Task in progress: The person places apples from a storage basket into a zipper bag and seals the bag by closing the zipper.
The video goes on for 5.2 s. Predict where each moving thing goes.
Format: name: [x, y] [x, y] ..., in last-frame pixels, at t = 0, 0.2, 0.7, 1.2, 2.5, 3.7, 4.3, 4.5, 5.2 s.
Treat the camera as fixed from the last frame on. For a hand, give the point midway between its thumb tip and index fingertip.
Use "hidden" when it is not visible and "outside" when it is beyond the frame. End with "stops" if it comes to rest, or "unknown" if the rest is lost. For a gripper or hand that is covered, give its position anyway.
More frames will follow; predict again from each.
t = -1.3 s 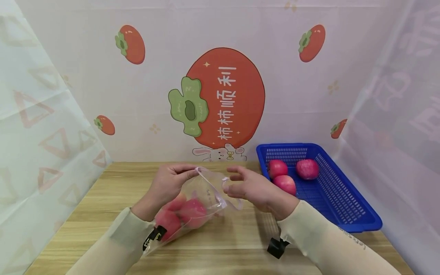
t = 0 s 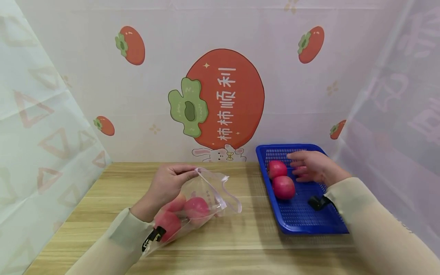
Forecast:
red apple: [283, 187] [283, 187] [283, 187] [283, 191] [274, 172] [226, 190] [207, 195] [200, 210] [196, 197]
right hand: [290, 156] [297, 165] [288, 179] [284, 183] [276, 163] [223, 181] [218, 180] [217, 181] [227, 179]

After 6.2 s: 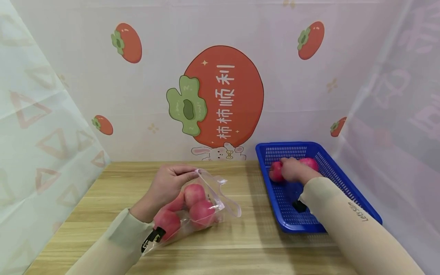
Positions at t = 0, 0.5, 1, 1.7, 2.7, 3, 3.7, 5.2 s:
red apple: hidden hidden [284, 178] [284, 187] [283, 190] [281, 190] [279, 168] [219, 186]

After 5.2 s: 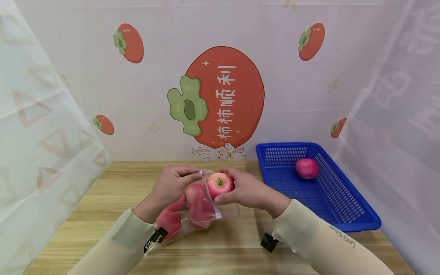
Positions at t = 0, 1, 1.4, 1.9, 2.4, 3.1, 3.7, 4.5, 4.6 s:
red apple: [220, 186] [209, 193] [209, 194] [209, 194] [210, 194] [210, 195] [211, 194] [206, 196] [206, 196]
pinkish-red apple: [307, 169] [307, 169] [307, 169] [300, 175] [294, 181] [295, 191] [274, 161] [229, 190] [229, 190]
right hand: [215, 187] [227, 182] [262, 165] unknown

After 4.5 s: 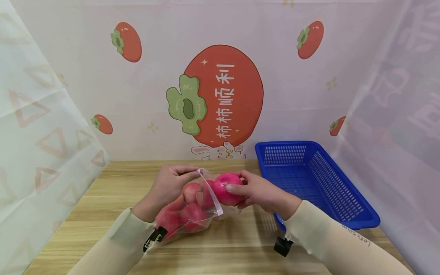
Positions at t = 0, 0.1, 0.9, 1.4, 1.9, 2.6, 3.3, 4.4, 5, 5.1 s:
clear zipper bag: [194, 206] [194, 206] [193, 205] [193, 205] [195, 206] [196, 206] [197, 204] [209, 197] stops
red apple: [206, 195] [205, 195] hidden hidden [216, 196] [218, 197] [213, 199] [217, 192] [227, 189] [227, 189]
pinkish-red apple: [228, 189] [228, 189] [215, 190] [197, 202] [194, 199] [195, 199] [186, 201] [192, 189] [204, 183] [205, 182]
left hand: [202, 173] [202, 173] [202, 173] [203, 173] [201, 173] [202, 173] [196, 169] [189, 201] [164, 184] [164, 183]
right hand: [227, 184] [226, 184] [221, 185] [213, 195] [234, 179] [223, 185] [226, 182] [238, 167] [252, 170] [252, 172]

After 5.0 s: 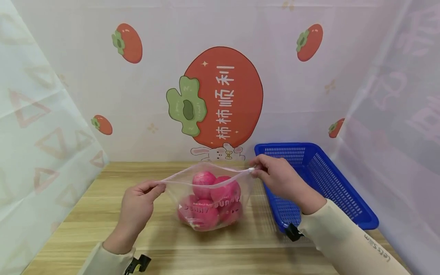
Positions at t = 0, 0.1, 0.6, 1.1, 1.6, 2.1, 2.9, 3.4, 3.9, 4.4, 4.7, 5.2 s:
clear zipper bag: [210, 197] [209, 198] [208, 195] [213, 194] [216, 205] [217, 206] [214, 202] [215, 201] [217, 200] [216, 207] [214, 209] [214, 202]
red apple: [226, 190] [226, 190] [226, 193] [229, 197] [230, 200] [228, 203] [230, 199] [234, 197] [236, 197] [236, 201] [235, 203] [234, 196]
pinkish-red apple: [204, 183] [204, 183] [205, 182] hidden hidden hidden [205, 186] [209, 185] [212, 185] [210, 192] [209, 191] [207, 189]
left hand: [164, 185] [164, 184] [156, 178] [228, 189] [236, 186] [225, 189] [188, 183] [171, 182] [181, 191] [180, 184] [178, 181] [176, 181]
right hand: [251, 171] [252, 173] [250, 175] [238, 184] [236, 187] [242, 185] [259, 180] [265, 177] [267, 176] [262, 172] [255, 176] [256, 168]

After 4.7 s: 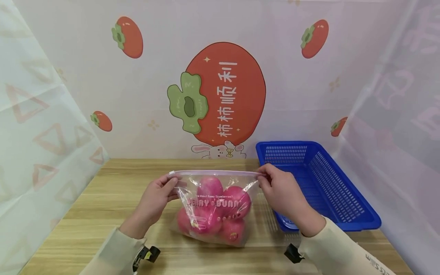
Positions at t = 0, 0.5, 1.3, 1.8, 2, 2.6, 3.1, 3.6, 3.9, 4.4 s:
clear zipper bag: [216, 208] [215, 201] [218, 204] [219, 202] [219, 202] [221, 198] [221, 194] [220, 192] [220, 191] hidden
red apple: [236, 202] [236, 195] [240, 194] [238, 192] [239, 192] [239, 188] [236, 186] [236, 183] [236, 183] hidden
pinkish-red apple: [210, 189] [209, 188] [213, 188] [213, 186] [213, 186] [212, 184] [209, 180] [209, 177] [209, 175] hidden
left hand: [179, 180] [177, 180] [186, 193] [204, 206] [205, 204] [197, 198] [195, 203] stops
right hand: [257, 175] [259, 167] [255, 177] [245, 191] [247, 208] [240, 219] [240, 221] [238, 220] [239, 217] unknown

